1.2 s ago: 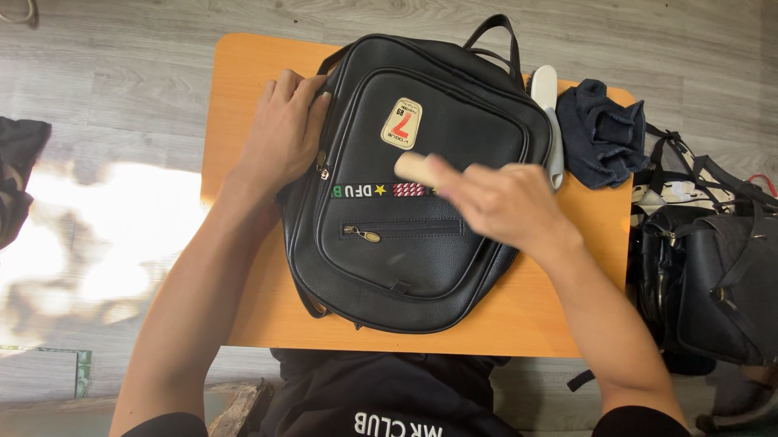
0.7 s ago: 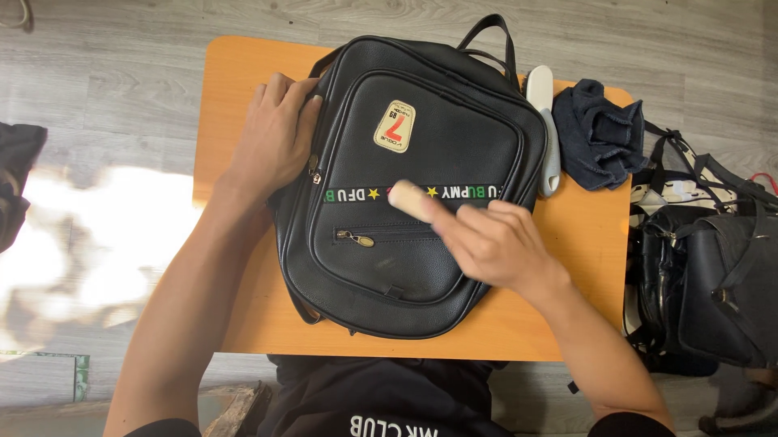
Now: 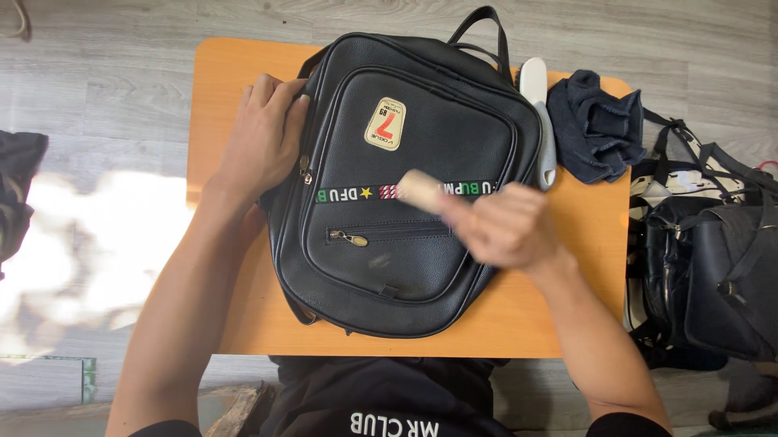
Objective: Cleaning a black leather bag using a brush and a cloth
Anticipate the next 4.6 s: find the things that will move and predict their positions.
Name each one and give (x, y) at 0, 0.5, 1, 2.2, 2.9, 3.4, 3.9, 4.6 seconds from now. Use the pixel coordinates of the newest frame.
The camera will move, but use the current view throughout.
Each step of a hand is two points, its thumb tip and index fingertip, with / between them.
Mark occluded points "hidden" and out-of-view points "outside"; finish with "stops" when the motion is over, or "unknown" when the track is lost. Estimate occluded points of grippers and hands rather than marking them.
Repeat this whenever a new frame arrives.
small wooden brush: (438, 202) (510, 140) (450, 198) (410, 189) (343, 232) (341, 256) (361, 253) (392, 266)
left hand: (303, 103)/(309, 87) (305, 105)/(305, 89) (305, 102)/(287, 96) (307, 105)/(278, 131) (307, 106)/(279, 130) (301, 103)/(272, 131) stops
right hand: (461, 202)/(470, 214) (504, 165)/(512, 174) (472, 199)/(461, 181) (431, 202)/(415, 175) (361, 241)/(341, 219) (363, 255)/(337, 231) (382, 248)/(371, 233) (422, 259)/(396, 243)

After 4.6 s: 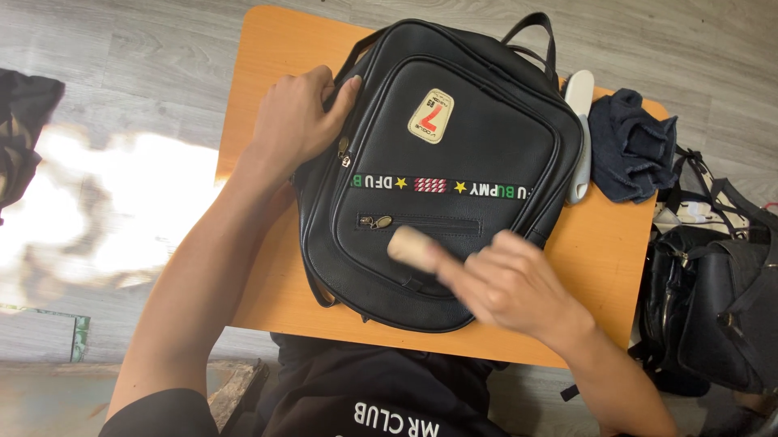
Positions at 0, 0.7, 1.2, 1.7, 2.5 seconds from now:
small wooden brush: (430, 260) (428, 273) (441, 247) (466, 238) (592, 253)
right hand: (461, 256)/(437, 237) (452, 268)/(437, 252) (461, 260)/(444, 239) (476, 260)/(463, 237) (572, 262)/(596, 239)

